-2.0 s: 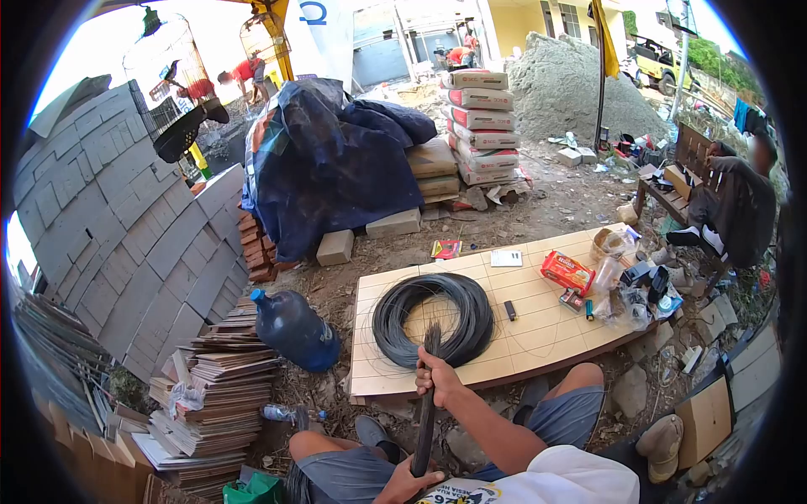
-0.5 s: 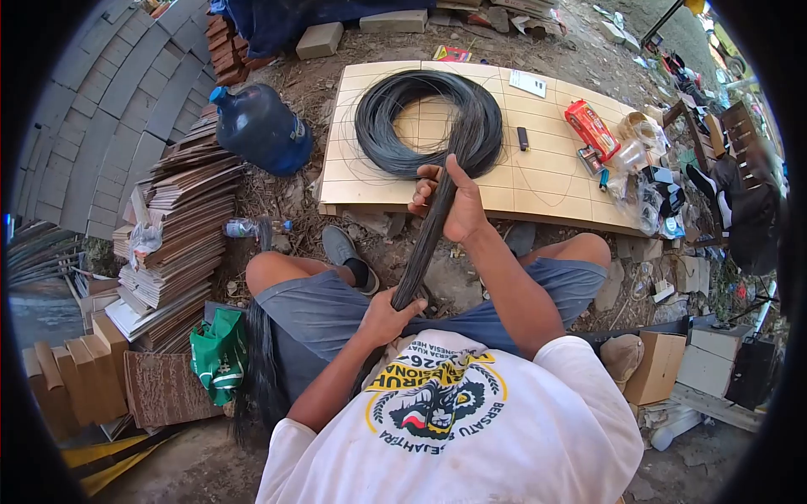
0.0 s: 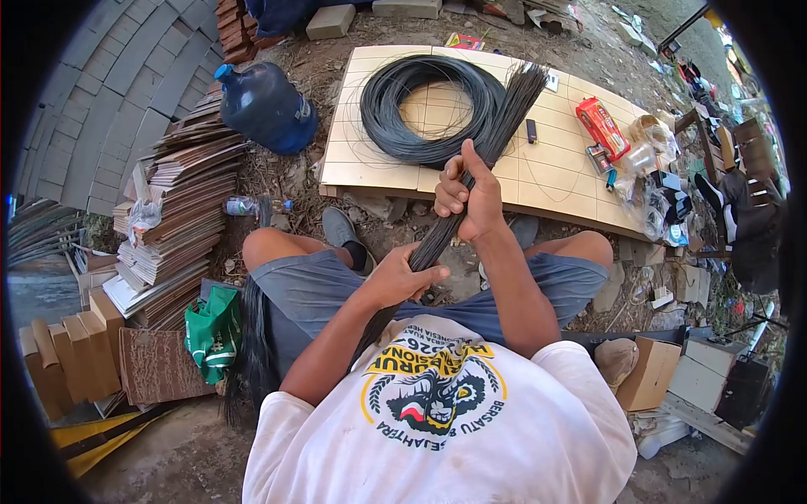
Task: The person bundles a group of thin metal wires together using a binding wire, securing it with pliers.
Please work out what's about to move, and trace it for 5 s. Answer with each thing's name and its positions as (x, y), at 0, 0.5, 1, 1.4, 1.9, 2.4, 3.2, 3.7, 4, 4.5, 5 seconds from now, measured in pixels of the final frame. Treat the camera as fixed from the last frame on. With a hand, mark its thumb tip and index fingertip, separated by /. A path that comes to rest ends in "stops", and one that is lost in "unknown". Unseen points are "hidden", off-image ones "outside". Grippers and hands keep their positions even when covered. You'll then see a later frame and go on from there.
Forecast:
bundle of thin dark metal wires: (451, 217) (435, 208) (436, 208) (447, 190) (457, 213) (448, 198) (461, 210) (464, 212) (467, 212) (475, 207) (477, 207)
left hand: (446, 277)/(431, 275) (429, 275)/(416, 272) (427, 276)/(433, 279) (440, 279)/(437, 267) (426, 313)/(417, 304) (452, 236)/(442, 240) (431, 249)/(432, 244) (423, 258)/(421, 251) (436, 236)/(421, 242) (426, 248)/(409, 261) (404, 260)/(428, 279)
right hand: (476, 140)/(455, 170) (425, 123)/(429, 152) (438, 106)/(441, 131) (426, 104)/(435, 140) (479, 112)/(479, 136) (475, 132)/(456, 148) (499, 136)/(487, 155) (504, 149)/(489, 165) (509, 147)/(494, 163) (515, 146)/(500, 160) (521, 143)/(507, 159)

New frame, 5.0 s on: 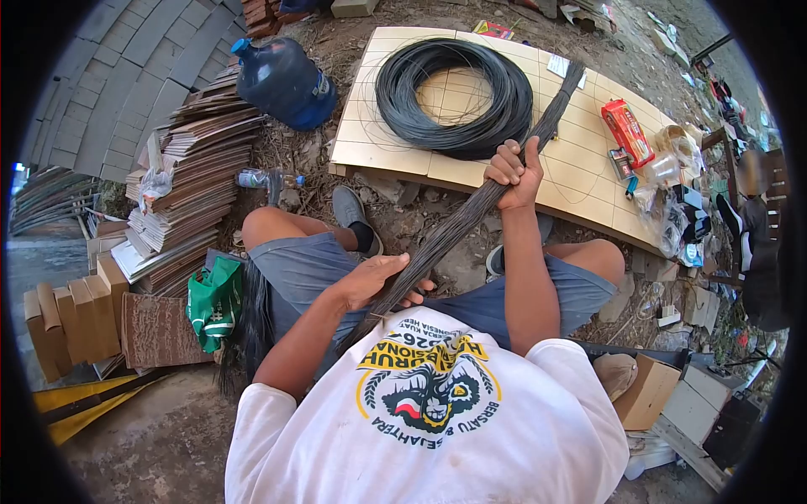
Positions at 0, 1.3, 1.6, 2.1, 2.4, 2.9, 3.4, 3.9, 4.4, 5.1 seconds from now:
bundle of thin dark metal wires: (484, 200) (495, 195) (487, 185) (478, 180) (460, 192) (458, 209) (461, 207) (460, 206) (467, 204) (457, 208)
left hand: (403, 248)/(427, 269) (446, 222)/(474, 258) (413, 248)/(430, 282) (435, 266)/(418, 263) (433, 249)/(410, 233) (394, 251)/(413, 267) (441, 240)/(426, 241) (434, 227)/(429, 227) (454, 212)/(453, 235) (401, 266)/(407, 273)
right hand: (538, 137)/(521, 152) (545, 136)/(526, 148) (545, 121)/(526, 131) (526, 119)/(501, 130) (513, 147)/(467, 159) (475, 155)/(466, 176) (474, 157)/(467, 178) stops

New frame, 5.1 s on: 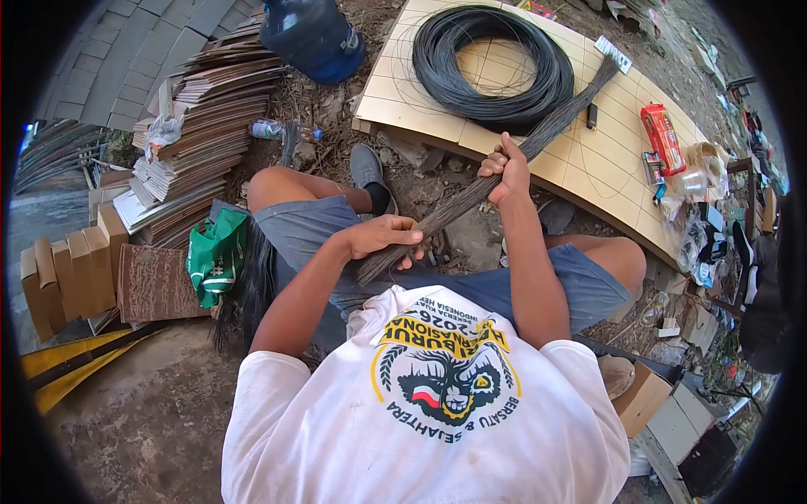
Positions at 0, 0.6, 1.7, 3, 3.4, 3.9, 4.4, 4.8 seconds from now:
bundle of thin dark metal wires: (489, 181) (493, 185) (496, 189) (495, 188) (499, 185) (501, 183) (499, 182) (486, 165)
left hand: (423, 235)/(426, 243) (398, 276)/(413, 272) (388, 290)/(402, 269) (378, 282)/(375, 270) (374, 278)/(371, 271) (371, 283)/(391, 277) (358, 289)/(389, 271) (378, 275)/(376, 250)
right hand: (506, 132)/(504, 151) (515, 128)/(507, 146) (530, 130)/(516, 144) (527, 129)/(515, 146) (530, 129)/(516, 145) (539, 127)/(521, 141) (538, 125)/(518, 139) (531, 107)/(513, 123)

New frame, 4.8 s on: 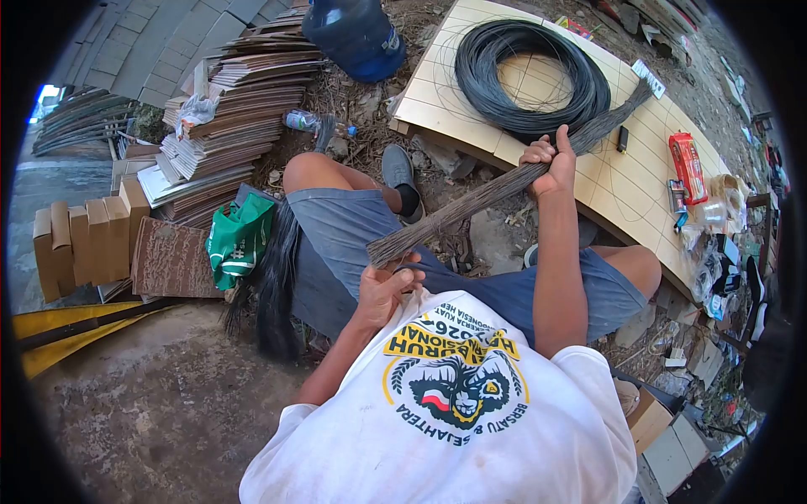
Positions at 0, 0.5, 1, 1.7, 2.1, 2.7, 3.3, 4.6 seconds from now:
bundle of thin dark metal wires: (522, 178) (520, 172) (518, 171) (520, 170) (520, 161) stops
left hand: (407, 275)/(406, 249) (399, 256)/(400, 246) (396, 253)/(402, 246) (391, 261)/(383, 258) (403, 243)/(398, 234) (396, 237)/(400, 229) (391, 225)/(387, 221) (383, 245)/(363, 234)
right hand: (568, 125)/(550, 139) (563, 123)/(545, 138) (562, 122)/(545, 138) (562, 125)/(544, 141) (557, 118)/(539, 137) (548, 119)/(534, 135) stops

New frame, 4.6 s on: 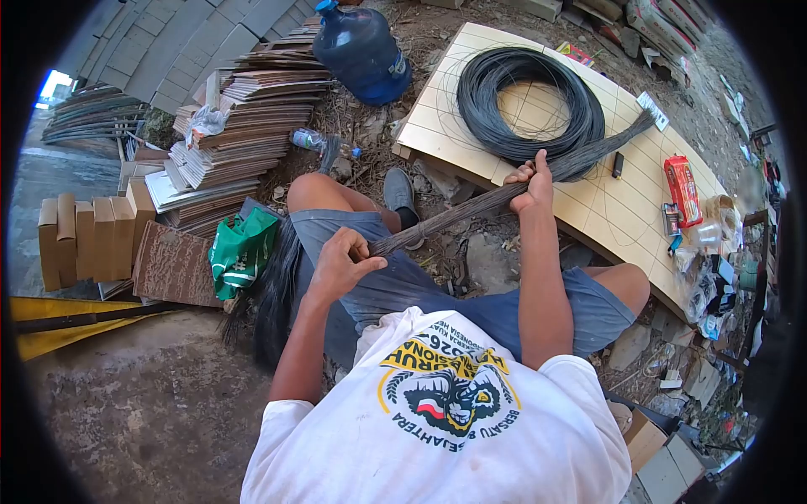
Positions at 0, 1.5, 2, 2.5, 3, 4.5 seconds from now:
bundle of thin dark metal wires: (514, 189) (556, 201) (562, 206) (557, 217) (555, 225) (592, 76)
left hand: (381, 265)/(362, 254) (452, 301)/(443, 293) (438, 302)/(444, 311) (445, 305)/(455, 313) (471, 327)/(472, 311) (573, 111)/(559, 49)
right hand: (545, 149)/(533, 166) (588, 156)/(571, 176) (592, 164)/(571, 178) (599, 175)/(575, 182) (576, 172)/(571, 185) (509, 174)/(511, 194)

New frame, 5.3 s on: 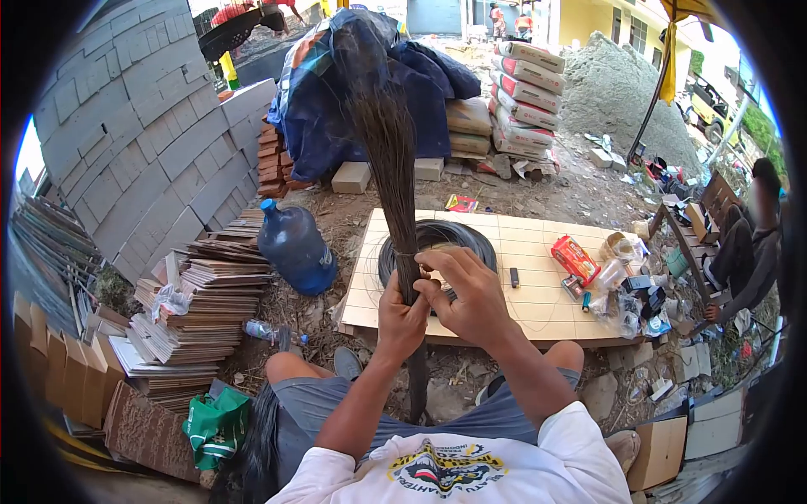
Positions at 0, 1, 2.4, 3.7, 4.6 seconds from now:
bundle of thin dark metal wires: (409, 277) (402, 317) (374, 316) (381, 318) (391, 318)
thin binding wire strand: (417, 256) (392, 289) (405, 302) (417, 293) (430, 292)
left hand: (431, 281)/(428, 274) (421, 324)/(417, 320) (398, 308)/(395, 313) (404, 311)/(403, 319) (418, 314)/(412, 315)
right hand: (423, 287)/(425, 257) (400, 263)/(403, 256) (446, 289)/(442, 284) (457, 309)/(454, 302) (478, 317)/(459, 269)

